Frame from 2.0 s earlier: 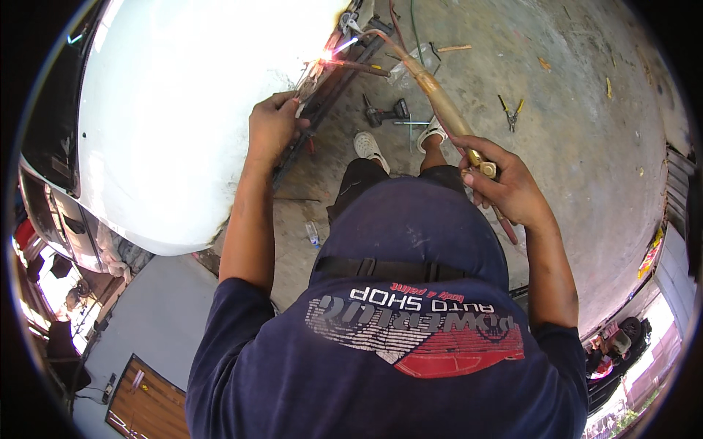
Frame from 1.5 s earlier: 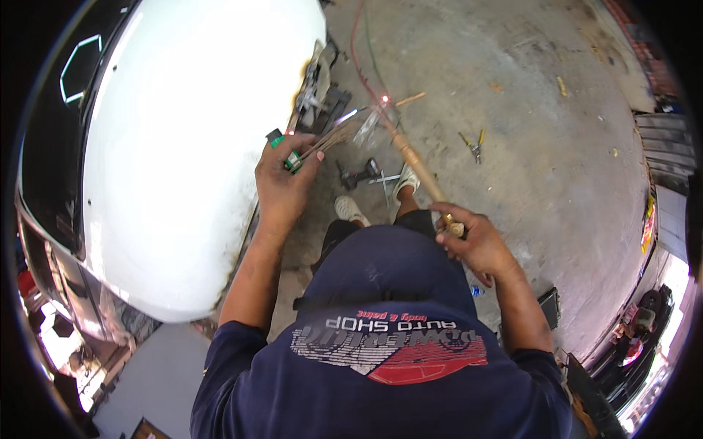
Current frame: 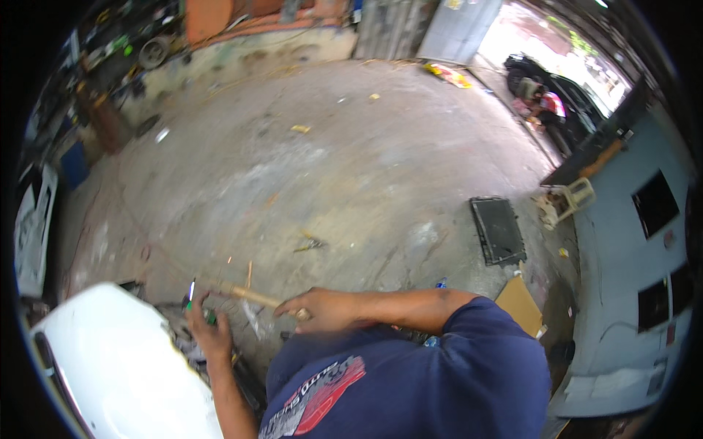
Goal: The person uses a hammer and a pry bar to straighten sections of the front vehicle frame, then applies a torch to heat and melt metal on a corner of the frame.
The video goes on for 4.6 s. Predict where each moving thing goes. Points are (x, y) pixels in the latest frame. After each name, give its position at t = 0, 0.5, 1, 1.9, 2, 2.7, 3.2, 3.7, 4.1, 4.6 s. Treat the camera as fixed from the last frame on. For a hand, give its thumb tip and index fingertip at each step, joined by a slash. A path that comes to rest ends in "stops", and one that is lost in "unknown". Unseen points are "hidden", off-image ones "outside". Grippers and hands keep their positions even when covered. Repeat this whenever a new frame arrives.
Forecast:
brass gas welding torch: (255, 297) (253, 306) (252, 359) (250, 375) stops
thin metal filler wire: hidden (213, 372) (223, 409) (221, 403) stops
green lighter: (199, 312) (216, 334) (227, 428) (225, 421) stops
left hand: (215, 313)/(204, 295) (228, 338)/(224, 332) (237, 426)/(229, 422) (237, 420)/(227, 415) stops
right hand: (301, 332)/(278, 313) (302, 332)/(282, 319) (304, 368)/(281, 363) (298, 388)/(278, 381) stops

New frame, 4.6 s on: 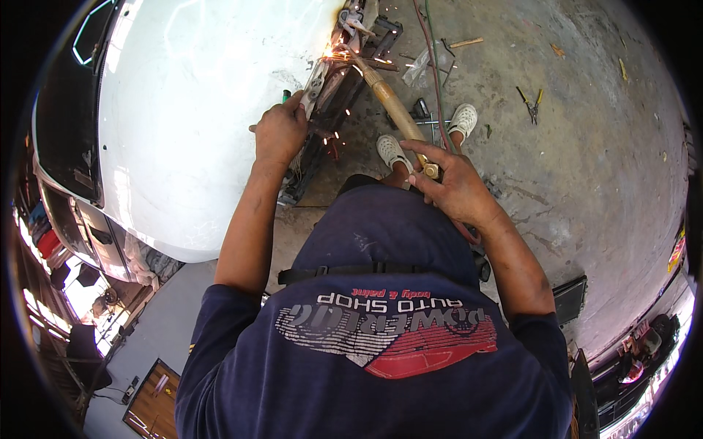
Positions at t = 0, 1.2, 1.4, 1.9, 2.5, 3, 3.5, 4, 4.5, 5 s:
green lighter: (286, 95) (287, 95) (287, 94) (287, 93) (288, 93) (287, 93) (285, 86) (283, 79) stops
left hand: (301, 107)/(298, 95) (300, 106)/(300, 93) (301, 105)/(300, 93) (301, 104)/(301, 92) (301, 105)/(302, 92) (302, 104)/(301, 95) (296, 100)/(296, 95) (293, 95)/(293, 89) stops

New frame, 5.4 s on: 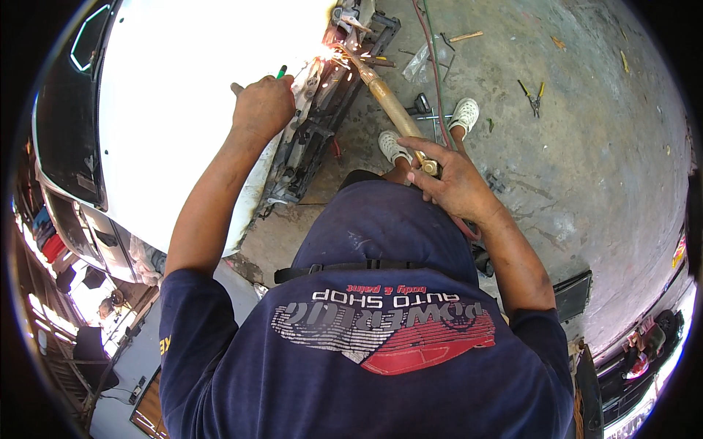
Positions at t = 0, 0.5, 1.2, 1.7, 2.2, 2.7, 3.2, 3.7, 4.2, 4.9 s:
green lighter: (281, 72) (281, 71) (282, 68) (284, 67) (285, 66) (289, 62) stops
left hand: (284, 91)/(281, 89) (283, 90)/(282, 90) (284, 86)/(280, 89) (285, 86)/(282, 87) (285, 85)/(283, 87) (288, 81)/(285, 87) stops

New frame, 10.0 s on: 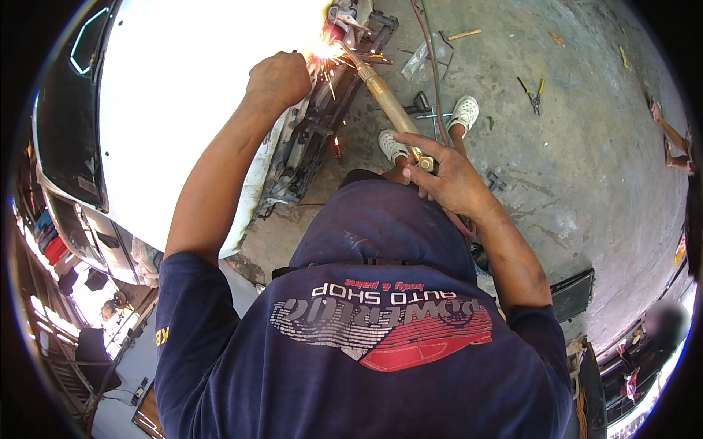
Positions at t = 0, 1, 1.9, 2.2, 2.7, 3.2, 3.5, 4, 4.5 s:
thin metal filler wire: (311, 63) hidden (305, 75) (303, 76) (306, 68) stops
green lighter: hidden hidden (268, 75) (269, 74) (272, 62) (272, 62) (273, 61) (273, 59) (273, 55)

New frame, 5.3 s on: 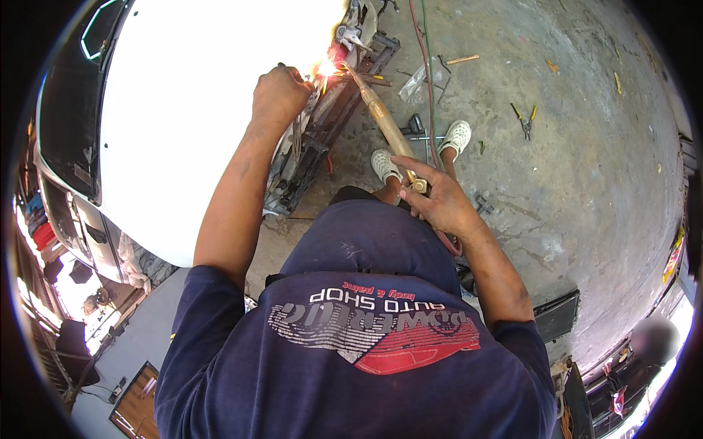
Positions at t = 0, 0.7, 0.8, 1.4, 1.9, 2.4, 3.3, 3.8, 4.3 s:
brass gas welding torch: (386, 123) (386, 123) (385, 123) (387, 124) (479, 127) (403, 131) (388, 129) stops
thin metal filler wire: (310, 81) (306, 83) (305, 85) (299, 89) (274, 116) (316, 131) (292, 119) stops
green lighter: (281, 66) (274, 67) (273, 68) (265, 77) (238, 115) (277, 129) (257, 120) stops
left hand: (306, 85)/(297, 90) (300, 87)/(291, 89) (299, 88)/(290, 91) (294, 95)/(283, 100) (267, 125)/(258, 131) (304, 147)/(296, 146) (285, 134)/(276, 137) stops
right hand: (401, 196)/(393, 161) (401, 196)/(393, 162) (401, 195)/(393, 162) (402, 197)/(393, 164) (463, 195)/(472, 160) (415, 198)/(408, 167) (404, 196)/(395, 164) stops

